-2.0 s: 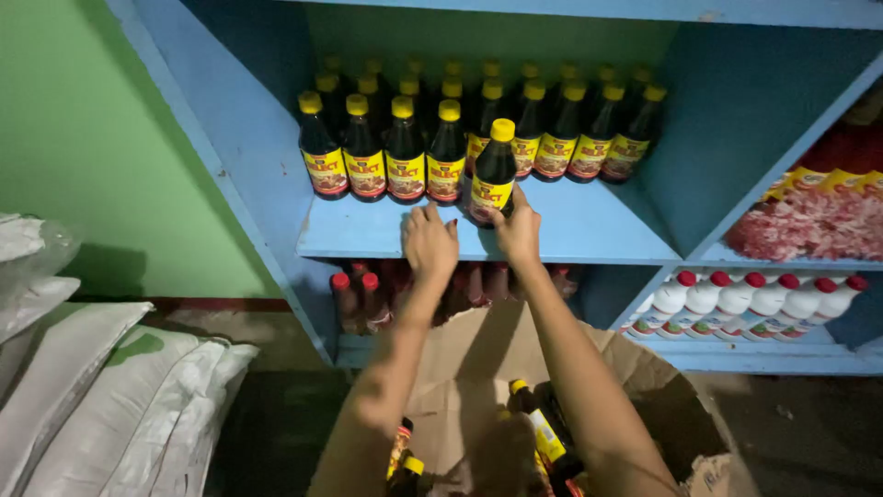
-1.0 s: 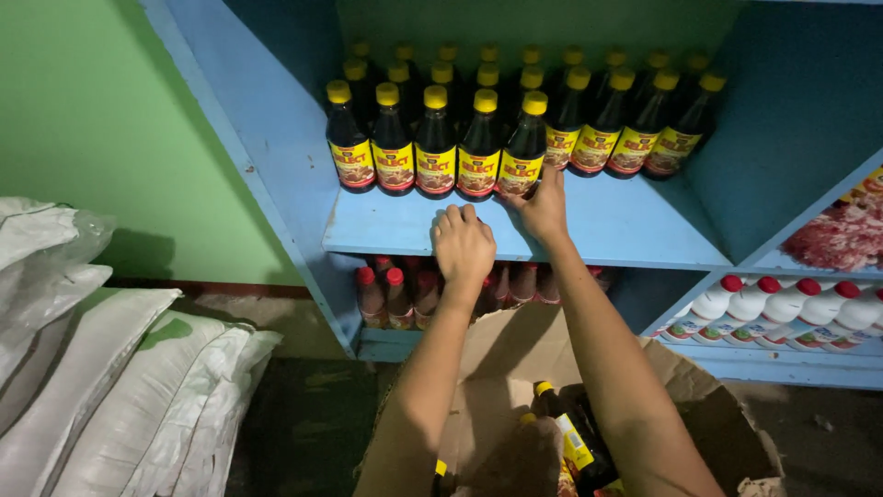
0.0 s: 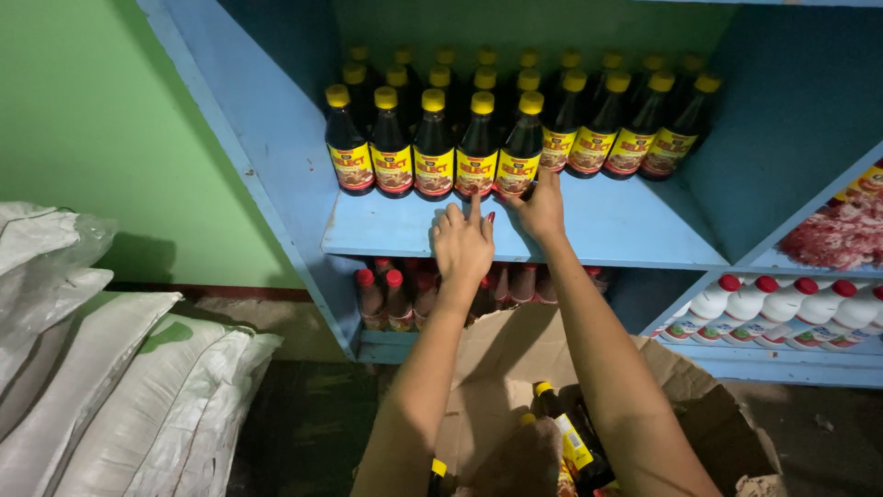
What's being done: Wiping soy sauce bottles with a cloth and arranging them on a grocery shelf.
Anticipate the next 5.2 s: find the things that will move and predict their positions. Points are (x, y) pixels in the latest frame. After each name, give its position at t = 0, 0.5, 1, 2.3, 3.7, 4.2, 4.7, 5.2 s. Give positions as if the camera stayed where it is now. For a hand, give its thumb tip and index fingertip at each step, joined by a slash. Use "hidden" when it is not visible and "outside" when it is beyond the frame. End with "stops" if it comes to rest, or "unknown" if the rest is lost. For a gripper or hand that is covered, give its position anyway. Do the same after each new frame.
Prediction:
soy sauce bottle with yellow cap and label: (519, 149) (517, 148) (518, 148) (532, 172) stops
soy sauce bottle with yellow cap and label: hidden hidden hidden hidden (546, 406) (560, 447) (584, 417) (602, 450)
beige wiping cloth: (531, 457) (531, 457) (531, 457) outside (623, 453) (618, 474) (621, 435) (564, 462)
left hand: (487, 220)/(474, 193) (478, 218)/(443, 183) (484, 218)/(436, 189) (485, 364)/(482, 352) (547, 422)/(536, 366) (580, 455)/(557, 405) (587, 461)/(544, 401) (598, 477)/(612, 464)
right hand: (505, 196)/(533, 167) (501, 195)/(529, 165) (504, 200)/(525, 169) (519, 471)/(500, 444) (635, 374)/(612, 359) (579, 398)/(596, 358) (609, 384)/(637, 355) (664, 403)/(635, 346)

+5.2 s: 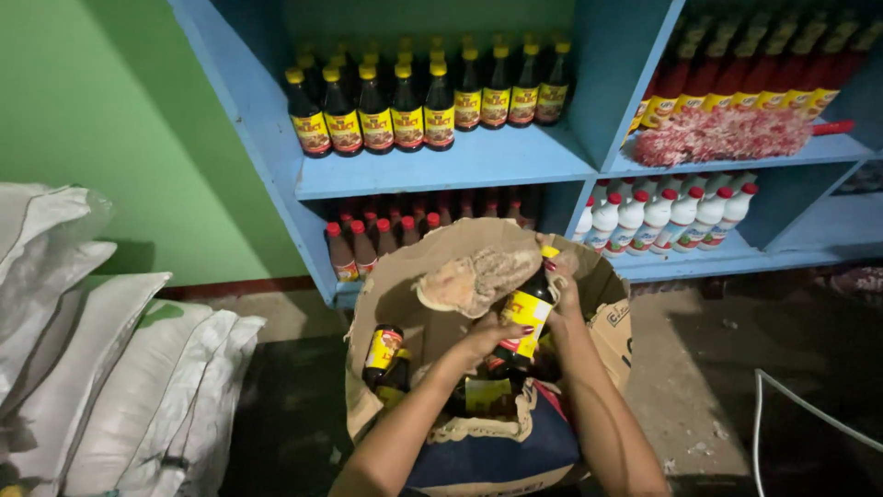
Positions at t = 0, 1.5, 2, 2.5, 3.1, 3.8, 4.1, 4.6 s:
soy sauce bottle with yellow cap and label: (526, 315) (482, 282) (527, 306) (475, 266) (487, 279) (499, 281) (489, 278) (492, 292)
beige wiping cloth: (479, 279) (510, 280) (487, 277) (493, 282) (519, 287) (530, 283) (512, 283) (525, 293)
left hand: (523, 329)/(536, 329) (492, 317)/(462, 296) (515, 310)/(535, 331) (475, 282)/(479, 277) (469, 271)/(495, 276) (480, 271)/(507, 281) (488, 286)/(475, 286) (476, 272)/(515, 301)
right hand: (556, 264)/(537, 236) (502, 277)/(495, 276) (544, 268)/(526, 266) (493, 279)/(489, 273) (505, 276)/(502, 264) (519, 273)/(507, 272) (501, 273)/(499, 271) (527, 276)/(510, 284)

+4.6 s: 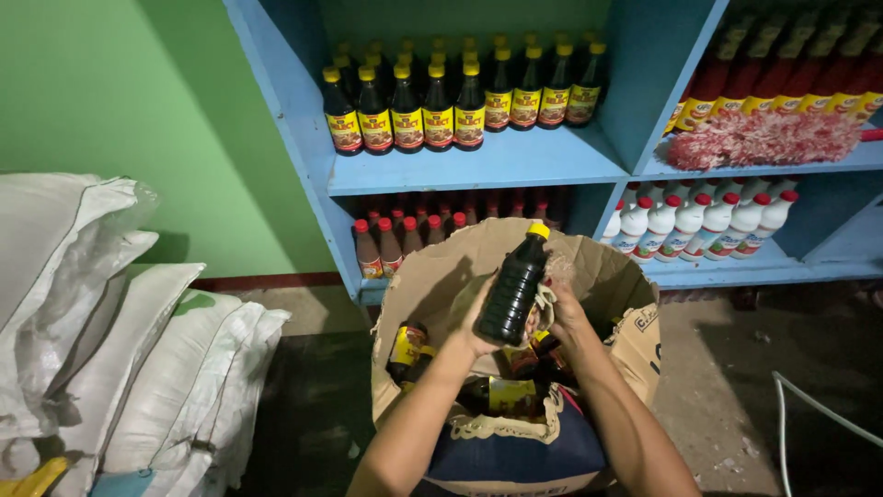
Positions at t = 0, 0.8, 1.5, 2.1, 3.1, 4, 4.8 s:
soy sauce bottle with yellow cap and label: (513, 290) (466, 256) (465, 256) (452, 256) (457, 264) (449, 265) (458, 262)
beige wiping cloth: (546, 293) (491, 291) (500, 293) (479, 291) stops
left hand: (498, 269)/(536, 299) (450, 265)/(461, 255) (448, 268)/(463, 254) (431, 270)/(452, 252) (429, 260)/(473, 258) (455, 267)/(455, 259) (464, 269)/(458, 262)
right hand: (549, 276)/(531, 283) (475, 303)/(510, 249) (475, 307)/(495, 257) (455, 345)/(460, 278) (463, 327)/(466, 283) (473, 313)/(469, 285) (485, 304)/(483, 289)

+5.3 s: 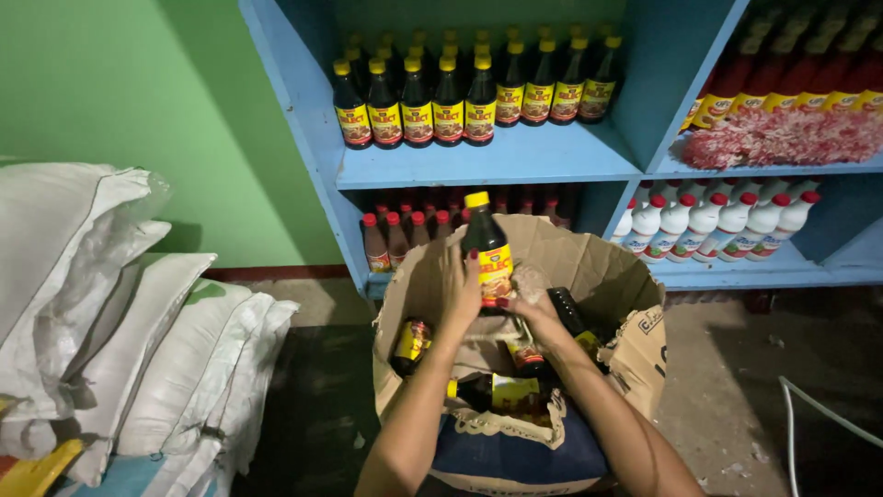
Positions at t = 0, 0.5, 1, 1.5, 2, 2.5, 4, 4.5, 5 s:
soy sauce bottle with yellow cap and label: (488, 257) (475, 260) (475, 269) (469, 266) (482, 283) (479, 265) (500, 288) (491, 287) (507, 290)
beige wiping cloth: (526, 293) (506, 284) (509, 308) (488, 296) (515, 284) (505, 287) (529, 296) (505, 349) (503, 344)
left hand: (471, 253)/(468, 243) (468, 258)/(476, 254) (457, 258)/(470, 249) (451, 266)/(467, 262) (463, 267)/(471, 264) (484, 266)/(466, 254) (496, 278)/(495, 264) (474, 271)/(483, 259) (515, 292)/(495, 259)
right hand: (507, 302)/(507, 270) (491, 295)/(502, 269) (512, 278)/(501, 277) (474, 306)/(500, 258) (511, 275)/(504, 267) (493, 294)/(502, 265) (534, 271)/(521, 266) (519, 280)/(497, 281) (521, 287)/(496, 284)

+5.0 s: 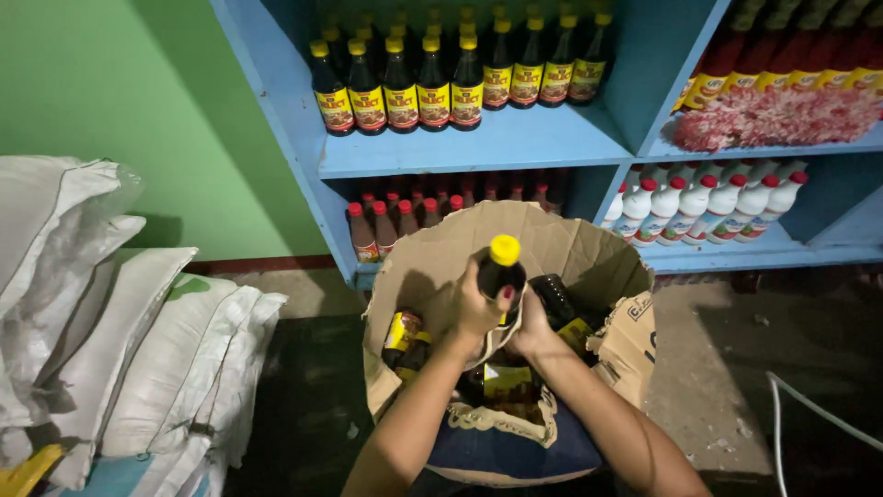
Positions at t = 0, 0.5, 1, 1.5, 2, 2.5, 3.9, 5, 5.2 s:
soy sauce bottle with yellow cap and label: (499, 282) (525, 290) (500, 284) (519, 308) (525, 297) (534, 312) (486, 162) (481, 87) (481, 84)
beige wiping cloth: (497, 335) (498, 353) (521, 279) (546, 274) (549, 266) (538, 264) (458, 315) stops
left hand: (508, 284)/(487, 250) (547, 304)/(526, 260) (482, 263)/(470, 228) (516, 281)/(490, 241) (538, 324)/(507, 248) (531, 307)/(553, 316) (490, 185)/(477, 160) (454, 121)/(444, 116) (452, 123)/(442, 118)
right hand: (514, 278)/(489, 275) (525, 281)/(514, 275) (536, 272)/(534, 253) (539, 276)/(540, 262) (548, 266)/(546, 253) (578, 256)/(556, 248) (484, 203)/(492, 173) (468, 121)/(492, 103) (467, 116)/(490, 96)

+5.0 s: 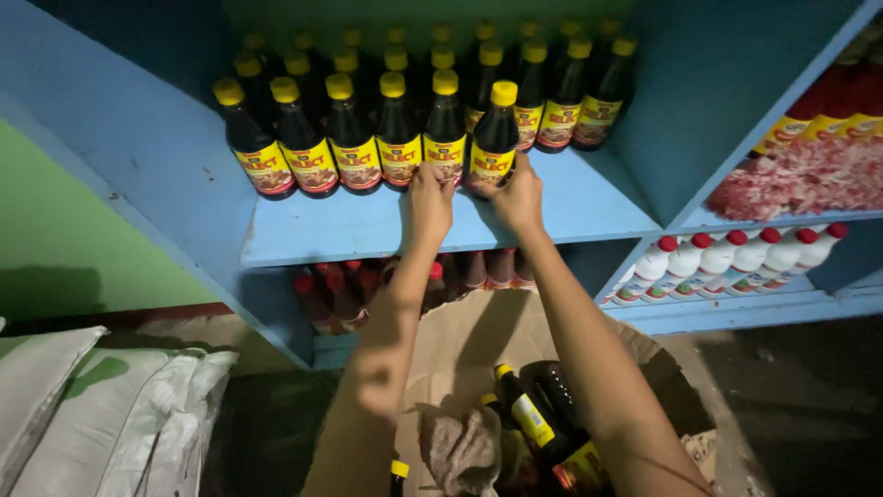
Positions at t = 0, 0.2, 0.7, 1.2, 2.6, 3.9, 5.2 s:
soy sauce bottle with yellow cap and label: (493, 142) (492, 137) (489, 135) (491, 134) (488, 133) (492, 107) (492, 107)
beige wiping cloth: (459, 447) (459, 447) (459, 447) (459, 447) (459, 447) (459, 447) (505, 339)
left hand: (451, 180)/(438, 174) (448, 182)/(435, 176) (448, 182)/(433, 177) (446, 179)/(428, 183) (422, 173)/(377, 160) (426, 251)/(411, 219) (393, 362)/(351, 353)
right hand: (472, 184)/(505, 158) (470, 176)/(503, 147) (470, 174)/(501, 149) (474, 178)/(501, 148) (471, 179)/(496, 153) (482, 244)/(490, 219) (508, 326)/(522, 316)

